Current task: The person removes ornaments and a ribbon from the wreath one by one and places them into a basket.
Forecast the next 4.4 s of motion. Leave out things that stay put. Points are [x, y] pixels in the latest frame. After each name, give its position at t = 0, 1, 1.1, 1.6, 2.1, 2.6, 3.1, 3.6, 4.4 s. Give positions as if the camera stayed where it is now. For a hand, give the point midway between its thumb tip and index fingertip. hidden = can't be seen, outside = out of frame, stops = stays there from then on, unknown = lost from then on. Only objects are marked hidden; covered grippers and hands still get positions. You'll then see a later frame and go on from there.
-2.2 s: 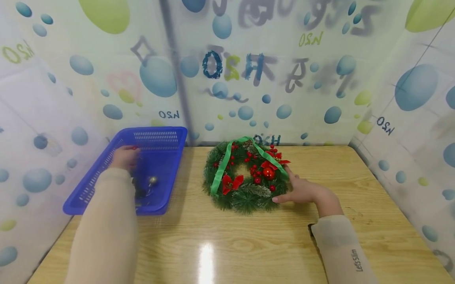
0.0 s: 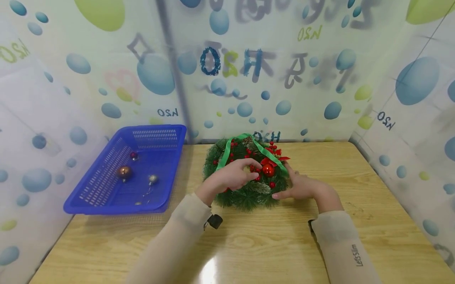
small red ball ornament: [257, 178] [256, 177] [257, 176] [249, 165] [210, 142] [140, 139] [125, 171] [122, 181] hidden
left hand: [257, 171] [256, 177] [257, 176] [249, 163] [209, 140] [140, 139] [124, 171] [120, 181] [169, 148]

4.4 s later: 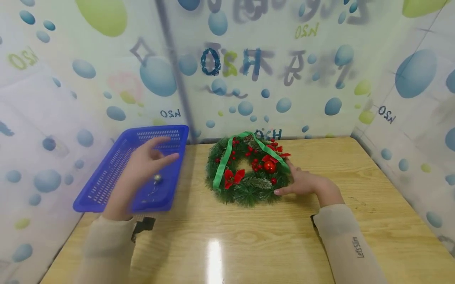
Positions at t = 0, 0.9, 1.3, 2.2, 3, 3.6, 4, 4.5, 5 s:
large shiny red ball ornament: [269, 166] [271, 166] [270, 166] [266, 157] [252, 145] [233, 140] [227, 139] [203, 141] [169, 131]
left hand: [171, 147] [264, 163] [266, 166] [262, 157] [250, 144] [232, 139] [222, 138] [200, 140] [167, 131]

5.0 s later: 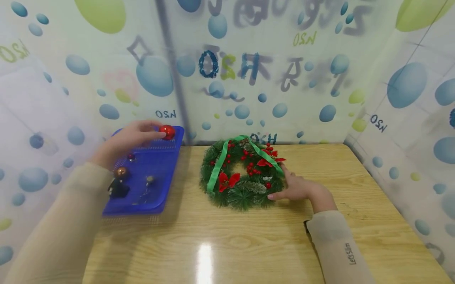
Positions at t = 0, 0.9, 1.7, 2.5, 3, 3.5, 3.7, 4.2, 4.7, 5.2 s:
large shiny red ball ornament: [166, 133] [151, 143] [149, 156] [161, 174] stops
left hand: [162, 132] [147, 144] [148, 158] [154, 152] [175, 134] [200, 127] [206, 131] [210, 143] [211, 175] [210, 180]

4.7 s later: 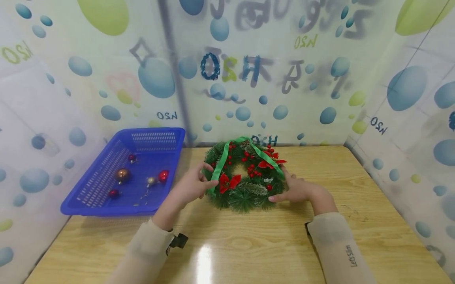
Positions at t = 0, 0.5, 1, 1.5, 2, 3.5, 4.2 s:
left hand: [212, 176] [211, 181] [210, 185] [208, 190] [202, 174] [189, 163] [193, 158]

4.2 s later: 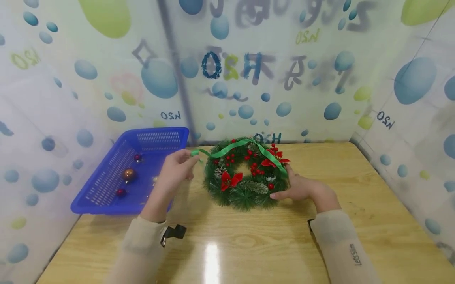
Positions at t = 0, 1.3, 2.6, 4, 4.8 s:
green satin ribbon: [243, 142] [243, 142] [210, 161] [213, 166] [209, 165]
left hand: [196, 157] [228, 124] [134, 161] [236, 148] [262, 170]

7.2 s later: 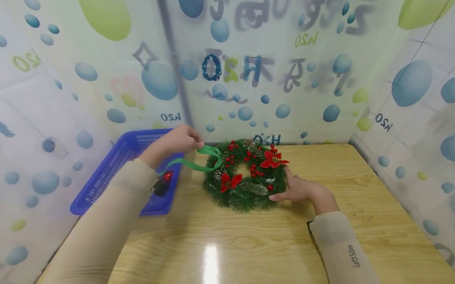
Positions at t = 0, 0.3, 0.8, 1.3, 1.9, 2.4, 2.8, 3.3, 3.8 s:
green satin ribbon: [208, 169] [197, 169] [183, 162] [173, 162] [167, 166] [172, 166] [175, 166] [174, 165] [158, 175]
left hand: [198, 148] [179, 145] [155, 150] [139, 158] [131, 163] [166, 166] [171, 169] [168, 168] [150, 171]

